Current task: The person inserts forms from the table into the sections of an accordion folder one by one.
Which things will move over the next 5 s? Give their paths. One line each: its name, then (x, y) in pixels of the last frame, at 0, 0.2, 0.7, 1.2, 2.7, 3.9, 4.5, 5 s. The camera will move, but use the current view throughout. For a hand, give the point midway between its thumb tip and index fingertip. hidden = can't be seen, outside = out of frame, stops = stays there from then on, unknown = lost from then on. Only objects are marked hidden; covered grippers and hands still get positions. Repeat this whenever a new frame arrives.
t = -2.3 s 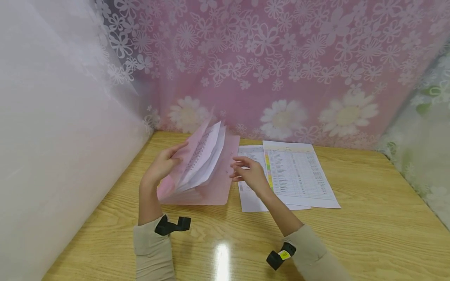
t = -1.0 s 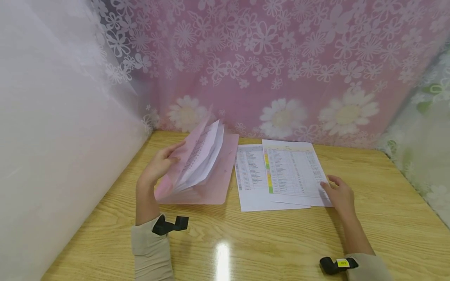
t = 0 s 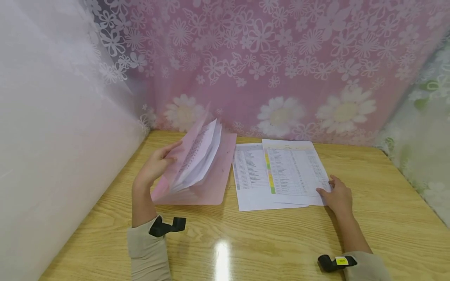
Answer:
form with yellow and green stripes: (295, 171) (296, 171) (299, 171) (299, 170) (282, 158) (264, 161) (256, 159) (248, 155)
right hand: (328, 182) (327, 184) (326, 186) (330, 184) (316, 170) (299, 171) (294, 168) (285, 164)

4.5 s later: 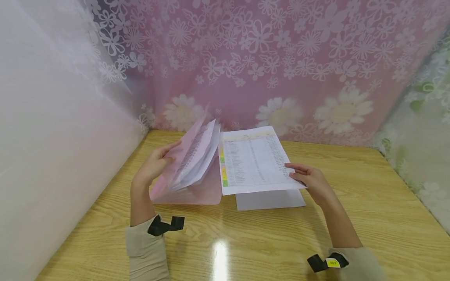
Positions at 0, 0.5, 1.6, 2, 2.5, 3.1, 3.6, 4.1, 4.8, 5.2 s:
form with yellow and green stripes: (255, 159) (247, 155) (229, 157) (225, 159) (220, 160) (214, 162) (209, 164) (207, 166) (206, 166) hidden
right hand: (291, 168) (283, 164) (259, 167) (255, 169) (243, 167) (226, 169) (217, 173) (212, 177) (211, 176) (224, 171)

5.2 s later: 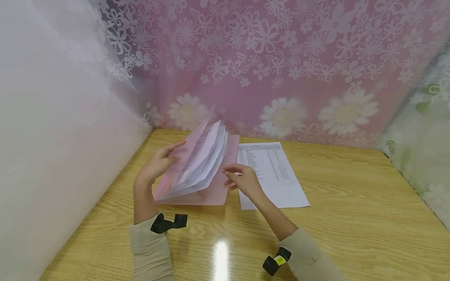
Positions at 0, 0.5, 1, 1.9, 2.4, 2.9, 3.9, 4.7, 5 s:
white form with gray table: (268, 173) (268, 173) (268, 173) (271, 174) (273, 173) (280, 173) (282, 165) (287, 156) (287, 155)
right hand: (229, 170) (268, 167) (297, 176) (297, 181) (300, 182) (303, 184) (303, 179) (309, 171) (308, 169)

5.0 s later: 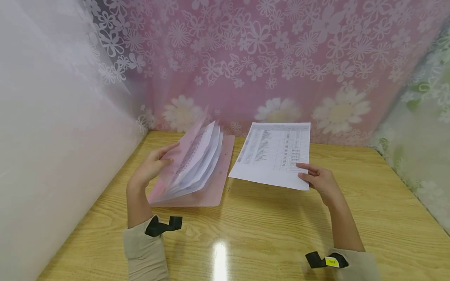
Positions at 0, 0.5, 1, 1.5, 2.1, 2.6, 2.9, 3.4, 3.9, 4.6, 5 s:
white form with gray table: (275, 153) (266, 153) (261, 155) (261, 154) (252, 157) (244, 162) (238, 164) (237, 164) (230, 164) (222, 165) (219, 167)
right hand: (302, 168) (292, 169) (288, 169) (287, 168) (280, 170) (273, 174) (267, 177) (266, 176) (259, 176) (241, 174) (232, 173)

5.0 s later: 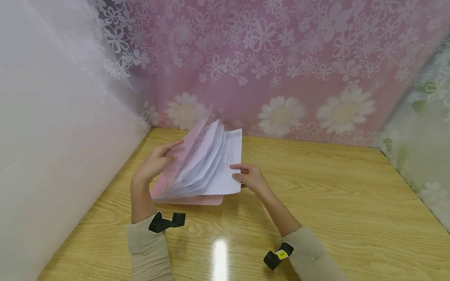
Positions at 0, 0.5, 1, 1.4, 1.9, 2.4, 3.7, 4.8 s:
white form with gray table: (222, 165) (220, 165) (220, 164) (220, 164) (218, 165) (219, 166) (214, 169) hidden
right hand: (236, 171) (229, 171) (227, 167) (232, 163) (228, 163) (229, 166) (221, 170) (237, 169)

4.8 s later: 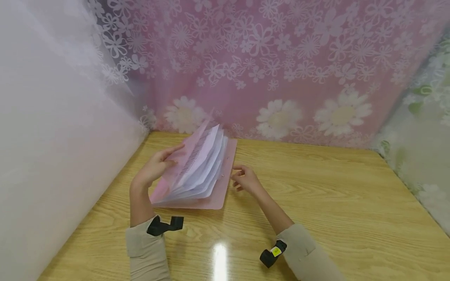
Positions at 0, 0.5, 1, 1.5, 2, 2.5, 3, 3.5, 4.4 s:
left hand: (186, 153) (192, 153) (204, 161) (214, 174) (218, 177) (225, 186) (229, 194) (227, 196) (222, 194)
right hand: (236, 172) (230, 185) (230, 191) stops

